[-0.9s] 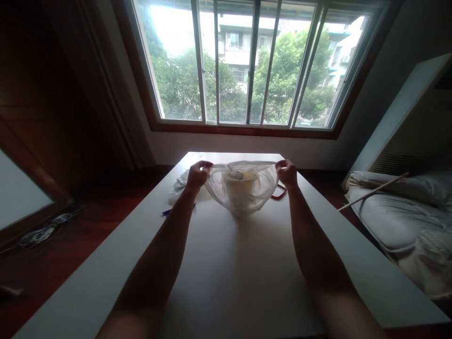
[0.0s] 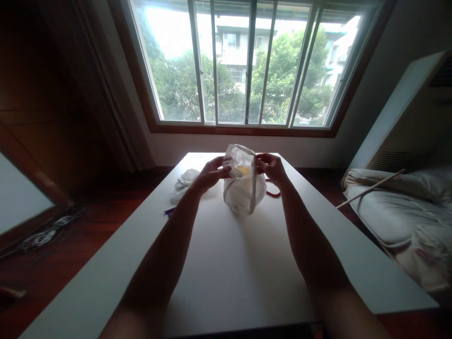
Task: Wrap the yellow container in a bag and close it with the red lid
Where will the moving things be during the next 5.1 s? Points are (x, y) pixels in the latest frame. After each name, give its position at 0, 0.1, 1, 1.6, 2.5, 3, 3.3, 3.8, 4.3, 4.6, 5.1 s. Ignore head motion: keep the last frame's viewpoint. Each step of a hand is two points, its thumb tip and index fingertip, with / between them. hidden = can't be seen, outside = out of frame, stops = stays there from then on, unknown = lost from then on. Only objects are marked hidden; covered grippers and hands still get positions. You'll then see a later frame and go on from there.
white plastic bag with contents: (244, 179) (244, 181) (240, 184) (244, 180) (242, 185) (241, 183) (242, 184) (244, 180) (240, 177) (242, 170) (240, 157)
left hand: (233, 169)/(233, 160) (242, 175)/(240, 162) (233, 168)/(234, 158) (232, 179)/(234, 165) (237, 172)/(232, 168) (239, 170)/(235, 170) (240, 181)/(244, 173) (238, 183)/(240, 162) (234, 171)/(232, 174) (239, 178)/(227, 156) (236, 188)/(222, 164)
right hand: (254, 161)/(253, 159) (249, 164)/(248, 161) (235, 178)/(237, 157) (252, 164)/(251, 164) (242, 177)/(241, 165) (238, 177)/(235, 164) (246, 168)/(243, 166) (244, 166)/(242, 161) (236, 176)/(237, 168) (243, 163)/(244, 163) (242, 141)/(243, 142)

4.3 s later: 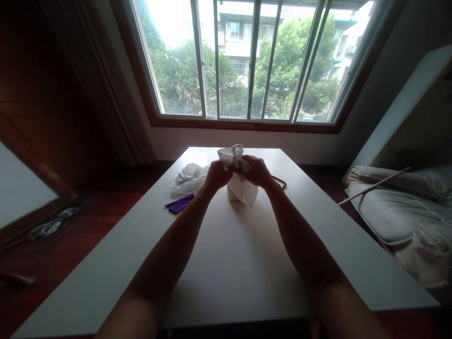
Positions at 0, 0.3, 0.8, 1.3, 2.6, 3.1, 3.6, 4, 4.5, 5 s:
white plastic bag with contents: (240, 173) (242, 166) (240, 152) (241, 146) hidden hidden (256, 165) (255, 170) (251, 192) (259, 192)
yellow plastic container: (240, 188) (240, 188) (240, 188) (235, 183) (236, 179) (229, 174) (223, 170) (220, 168) stops
left hand: (234, 166)/(232, 170) (239, 174)/(227, 151) (236, 184)/(222, 160) (239, 189)/(233, 171) (239, 189)/(234, 171) unknown
right hand: (236, 172)/(237, 164) (243, 158)/(245, 158) (242, 136)/(244, 137) (241, 129)/(240, 130) unknown

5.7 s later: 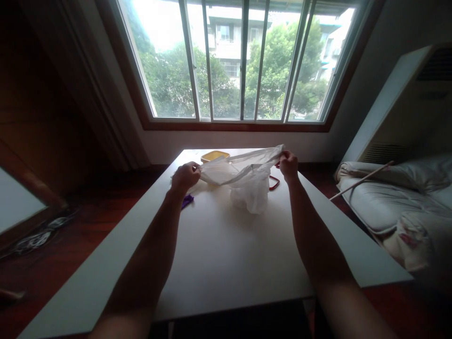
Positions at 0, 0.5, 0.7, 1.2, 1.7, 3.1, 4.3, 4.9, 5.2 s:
white plastic bag with contents: (249, 180) (249, 182) (248, 182) (249, 187) (249, 184) (233, 204) stops
left hand: (200, 170)/(200, 168) (195, 171)/(193, 169) (192, 171)/(190, 168) (206, 175)/(201, 156) (208, 172)/(206, 177) (229, 172)/(230, 179) (236, 184)/(232, 182) (233, 178)/(234, 171) (232, 176)/(232, 163)
right hand: (281, 155)/(277, 155) (294, 156)/(291, 151) (291, 160)/(287, 155) (274, 155)/(276, 160) (278, 154)/(279, 152) (231, 185)/(231, 187) (234, 171)/(235, 175) (236, 169)/(235, 172) (232, 170)/(231, 171)

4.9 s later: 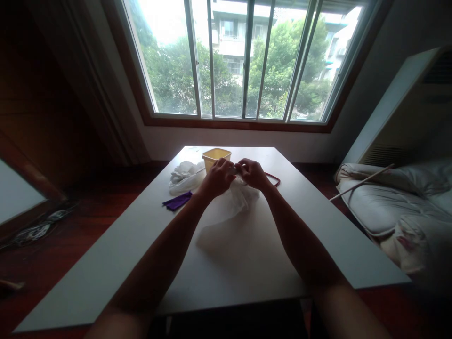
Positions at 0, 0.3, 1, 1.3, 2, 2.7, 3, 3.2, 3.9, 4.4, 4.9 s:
white plastic bag with contents: (235, 202) (234, 202) (232, 201) (232, 202) (234, 199) (234, 197) (234, 197) (234, 196) (234, 194) (235, 189) (235, 185)
left hand: (233, 176)/(235, 169) (232, 174)/(233, 160) (230, 177)/(226, 166) (233, 178)/(229, 167) (236, 177)/(235, 171) (236, 169)/(234, 175) (235, 168)/(236, 174) (234, 167)/(238, 173) (229, 161)/(236, 167) (222, 162)/(220, 169) (218, 166)/(213, 175)
right hand: (236, 166)/(236, 170) (233, 168)/(231, 168) (234, 169)/(236, 173) (235, 165)/(238, 168) (234, 165)/(236, 165) (239, 166)/(239, 159) (240, 168)/(238, 161) (239, 169)/(237, 162) (238, 165)/(238, 166) (258, 156)/(256, 158) (268, 161)/(266, 164)

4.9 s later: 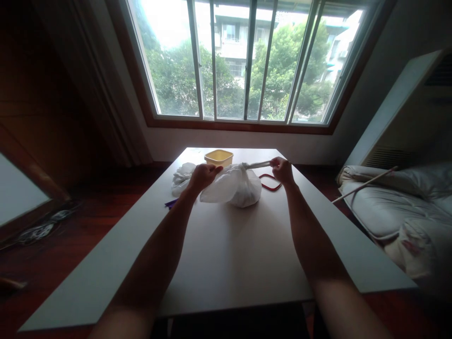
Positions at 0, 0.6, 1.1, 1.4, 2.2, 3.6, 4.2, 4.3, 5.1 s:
white plastic bag with contents: (238, 186) (240, 187) (242, 187) (243, 194) (238, 194) (246, 200) (249, 200) (249, 200) (241, 199)
left hand: (222, 168)/(217, 176) (220, 173)/(216, 180) (222, 168)/(219, 174) (235, 170)/(233, 170) (231, 168)/(228, 176) (229, 164)/(230, 163) (242, 185)/(245, 171) (241, 186)/(243, 170) (232, 178)/(235, 177)
right hand: (271, 163)/(270, 165) (278, 169)/(275, 170) (279, 156)/(277, 159) (259, 157)/(257, 159) (241, 192)/(236, 179) (235, 184)/(238, 187) (241, 182)/(244, 184) (240, 180)/(243, 182) (238, 176)/(237, 176)

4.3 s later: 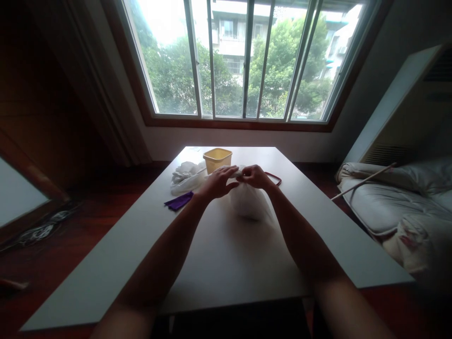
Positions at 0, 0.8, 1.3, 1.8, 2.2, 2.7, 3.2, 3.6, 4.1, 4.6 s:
white plastic bag with contents: (246, 198) (239, 197) (252, 185) (261, 179) (262, 177) (261, 176) (265, 174) (281, 161) (311, 177) (310, 179)
yellow plastic container: (218, 162) (218, 162) (218, 162) (221, 164) (222, 169) (228, 174) (229, 177) stops
left hand: (239, 184)/(241, 168) (230, 176)/(233, 175) (230, 170)/(227, 160) (223, 161)/(222, 159) (220, 163)/(221, 163) (221, 171)/(221, 170) (222, 174)/(222, 173) stops
right hand: (238, 178)/(241, 180) (236, 174)/(235, 174) (251, 164)/(252, 165) (259, 159)/(260, 161) (262, 156)/(264, 157) (264, 156)/(266, 156) (271, 152)/(274, 152) (288, 150)/(289, 149) (291, 161)/(304, 158) (284, 162)/(294, 158)

